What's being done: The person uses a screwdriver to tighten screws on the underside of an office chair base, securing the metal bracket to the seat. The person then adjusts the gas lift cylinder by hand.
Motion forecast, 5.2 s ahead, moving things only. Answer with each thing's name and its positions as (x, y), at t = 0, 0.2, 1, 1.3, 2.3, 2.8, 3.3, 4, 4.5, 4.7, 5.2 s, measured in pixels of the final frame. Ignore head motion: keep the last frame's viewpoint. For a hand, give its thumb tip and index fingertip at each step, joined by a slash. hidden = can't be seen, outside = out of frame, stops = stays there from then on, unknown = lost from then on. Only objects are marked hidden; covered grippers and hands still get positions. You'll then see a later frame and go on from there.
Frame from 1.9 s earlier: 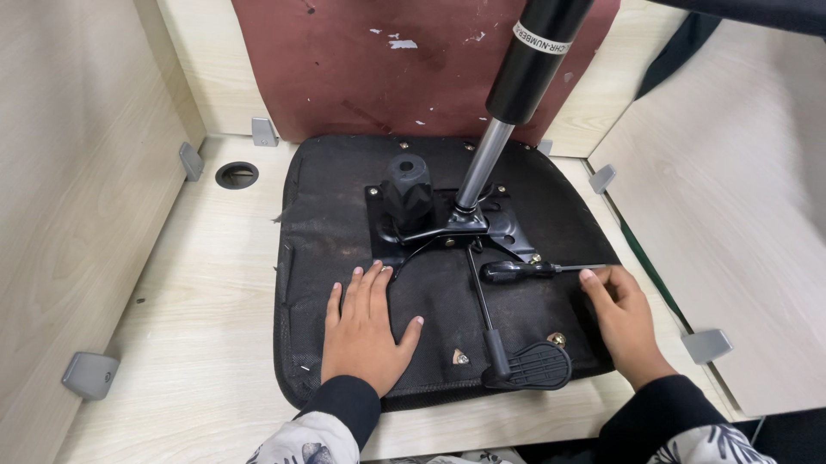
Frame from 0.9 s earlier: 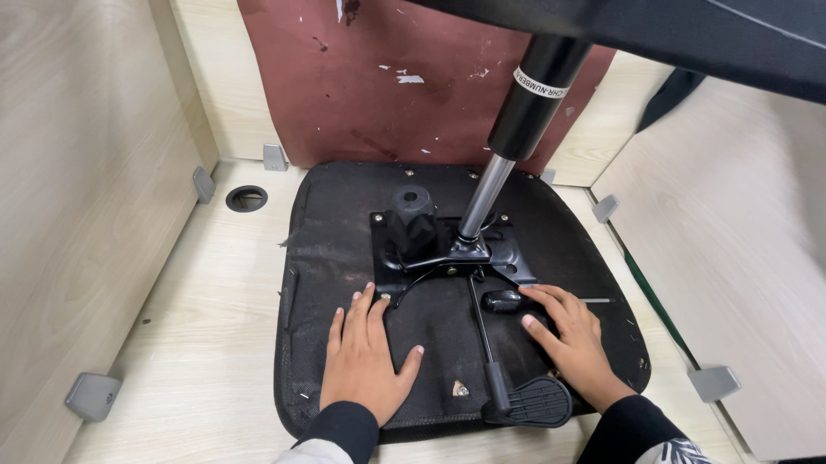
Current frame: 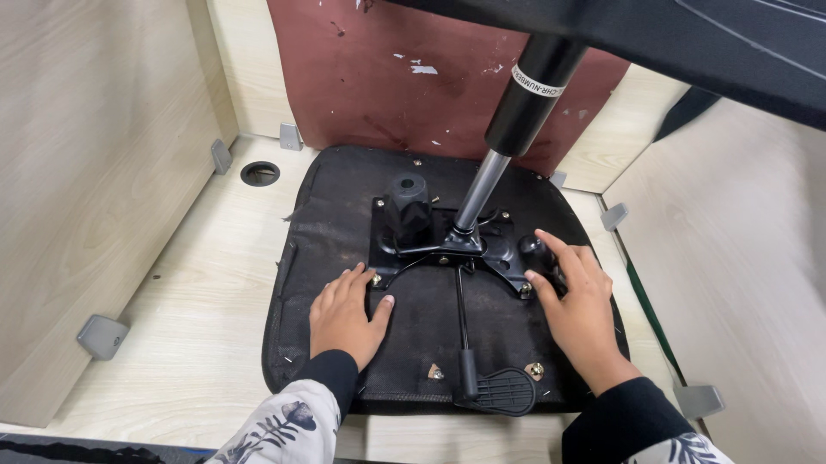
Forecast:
black-handled screwdriver: (541, 258) (551, 240) (420, 253) (420, 250) (409, 245) (389, 223) (394, 218) (393, 233) (391, 232) (397, 240) (393, 233)
left hand: (388, 299)/(369, 270) (383, 294)/(369, 275) (371, 290)/(372, 281) (368, 291)/(369, 280) (366, 296)/(368, 281) (369, 297)/(370, 281) (371, 297)/(370, 282) stops
right hand: (530, 277)/(540, 236) (531, 257)/(557, 215) (409, 253)/(435, 205) (408, 248)/(443, 207) (401, 241)/(419, 200) (393, 182)/(383, 172) (410, 176)/(389, 178) (404, 163)/(410, 178) (403, 154)/(390, 195) (395, 164)/(399, 211) (383, 165)/(400, 191)

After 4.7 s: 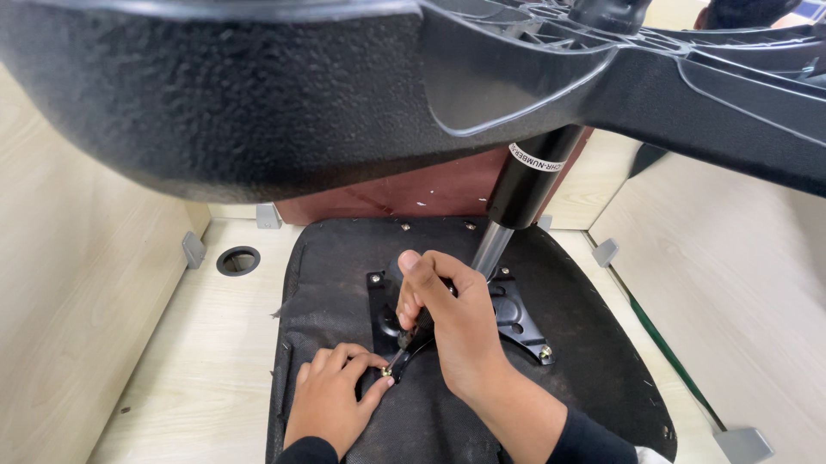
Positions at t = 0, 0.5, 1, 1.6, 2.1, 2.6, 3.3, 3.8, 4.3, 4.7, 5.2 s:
black-handled screwdriver: (416, 329) (411, 323) (408, 319) (402, 315) (411, 322) (405, 322) (407, 321) (400, 320) (414, 321) (410, 315) (412, 330)
right hand: (410, 254)/(419, 303) (398, 259)/(417, 282) (421, 252)/(414, 295) (403, 254)/(410, 275) (414, 253)/(419, 292) (395, 264)/(410, 279) (409, 269)/(421, 279) (408, 268)/(386, 282) (426, 275)/(422, 276) (429, 255)/(403, 276) (421, 265)/(422, 301)

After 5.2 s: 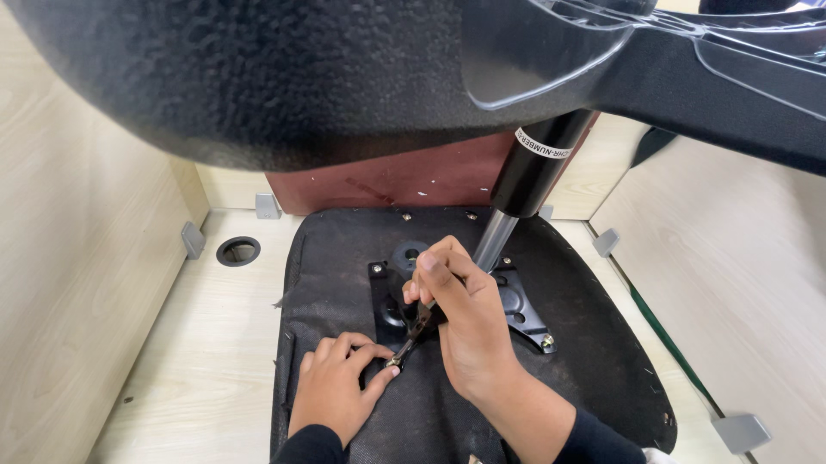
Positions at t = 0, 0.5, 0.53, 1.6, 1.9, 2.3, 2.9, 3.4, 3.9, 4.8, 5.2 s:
black-handled screwdriver: (421, 320) (405, 340) (404, 340) (652, 356) (708, 391) (683, 394) (676, 398) (676, 396) (676, 393) (678, 404) (674, 401)
brass screw: (394, 362) hidden hidden (370, 364) stops
left hand: (396, 369)/(389, 353) (395, 371)/(380, 351) (395, 371)/(380, 350) (388, 359)/(374, 343) stops
right hand: (430, 254)/(430, 291) (418, 268)/(417, 308) (417, 268)/(417, 308) (764, 288)/(754, 346) (817, 319)/(794, 375) (772, 314)/(760, 369) (757, 314)/(751, 373) (755, 313)/(747, 371) (750, 306)/(744, 362) (740, 319)/(746, 382) (722, 328)/(715, 368)

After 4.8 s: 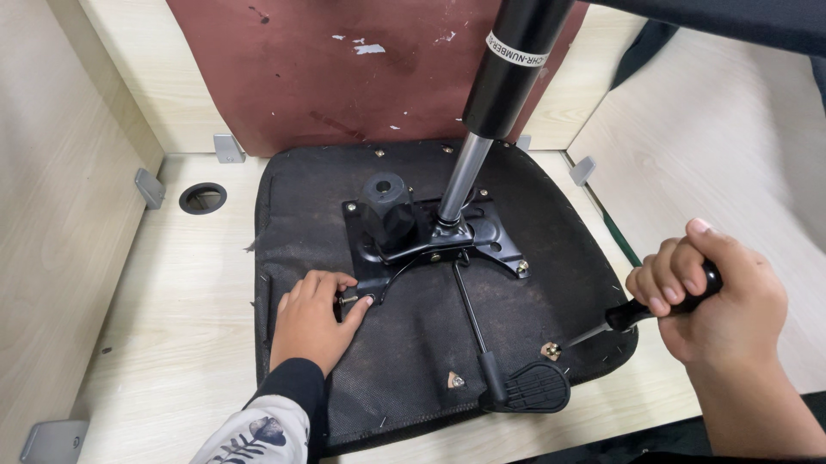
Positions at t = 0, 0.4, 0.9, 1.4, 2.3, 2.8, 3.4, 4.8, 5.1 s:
black-handled screwdriver: (641, 309) (637, 306) (628, 291) (630, 292) (628, 287) (614, 293) (617, 290) (647, 287) (624, 272)
brass screw: (551, 351) (551, 351) (552, 352) (553, 354) (551, 353) (539, 353) (533, 353) (562, 355) (557, 348)
left hand: (366, 299)/(349, 288) (366, 299)/(349, 287) (367, 300)/(349, 287) (368, 302)/(351, 289) (354, 296)/(354, 297) (348, 302)/(349, 295) (346, 302)/(345, 288) (352, 299)/(338, 291) (352, 297)/(340, 291)
right hand: (703, 224)/(705, 282) (685, 232)/(676, 271) (677, 217)/(661, 239) (682, 204)/(675, 246) (671, 211)/(666, 229) (665, 221)/(656, 243) (676, 224)/(661, 235) (687, 215)/(685, 234) (666, 200)/(650, 216)

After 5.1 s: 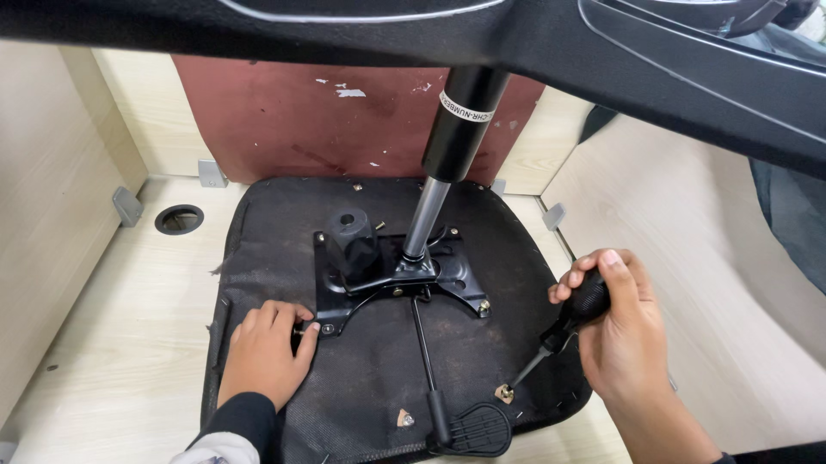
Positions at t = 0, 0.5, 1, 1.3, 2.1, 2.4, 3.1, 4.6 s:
black-handled screwdriver: (570, 322) (578, 331) (585, 332) (578, 327) (570, 327) (565, 322) (561, 333) (569, 341)
brass screw: (506, 393) (495, 383) (494, 386) stops
right hand: (610, 256)/(595, 270) (636, 266)/(617, 286) (640, 275)/(636, 286) (637, 268)/(620, 280) (625, 257)/(618, 273) (622, 250)/(608, 272) (626, 255)/(603, 294) (638, 263)/(615, 300)

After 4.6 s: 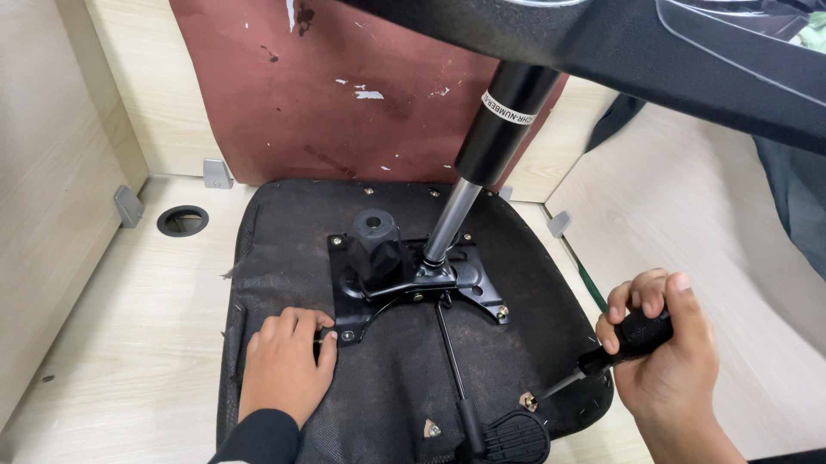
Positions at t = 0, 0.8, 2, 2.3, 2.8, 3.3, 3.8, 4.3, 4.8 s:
black-handled screwdriver: (613, 352) (607, 340) (600, 333) (606, 335) (610, 341) (603, 338) (603, 343) (600, 346) (610, 364)
right hand: (686, 273)/(660, 310) (684, 276)/(630, 290) (666, 273)/(624, 279) (677, 272)/(634, 287) (673, 285)/(656, 297) (689, 277)/(633, 292) (660, 279)/(652, 288) (682, 288)/(625, 294) (678, 295)/(643, 319)

